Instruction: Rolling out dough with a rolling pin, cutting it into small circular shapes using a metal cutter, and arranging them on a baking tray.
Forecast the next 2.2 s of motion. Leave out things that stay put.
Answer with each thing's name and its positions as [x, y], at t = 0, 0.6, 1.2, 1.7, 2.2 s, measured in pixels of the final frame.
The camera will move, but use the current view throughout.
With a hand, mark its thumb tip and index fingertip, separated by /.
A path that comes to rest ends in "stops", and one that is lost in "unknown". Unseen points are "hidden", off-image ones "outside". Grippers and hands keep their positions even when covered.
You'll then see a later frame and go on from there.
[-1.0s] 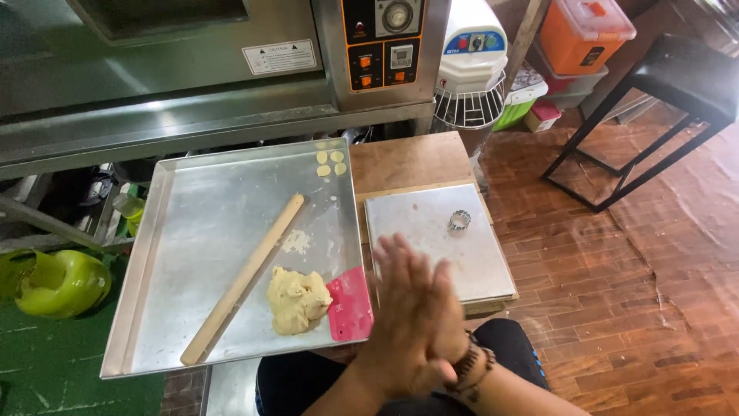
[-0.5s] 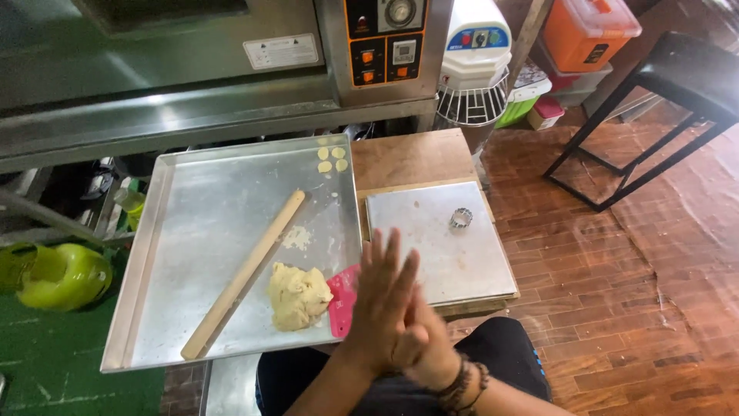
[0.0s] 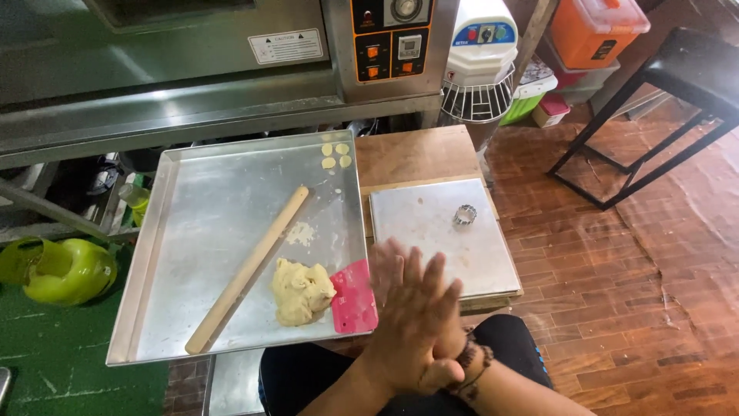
left hand: [454, 367]/[449, 273] [443, 346]/[433, 266] [434, 334]/[422, 256] [446, 348]/[444, 266] [422, 321]/[411, 247]
right hand: [445, 266]/[399, 235] [444, 262]/[389, 247] [440, 263]/[383, 250] [448, 271]/[398, 241] [440, 256]/[388, 238]

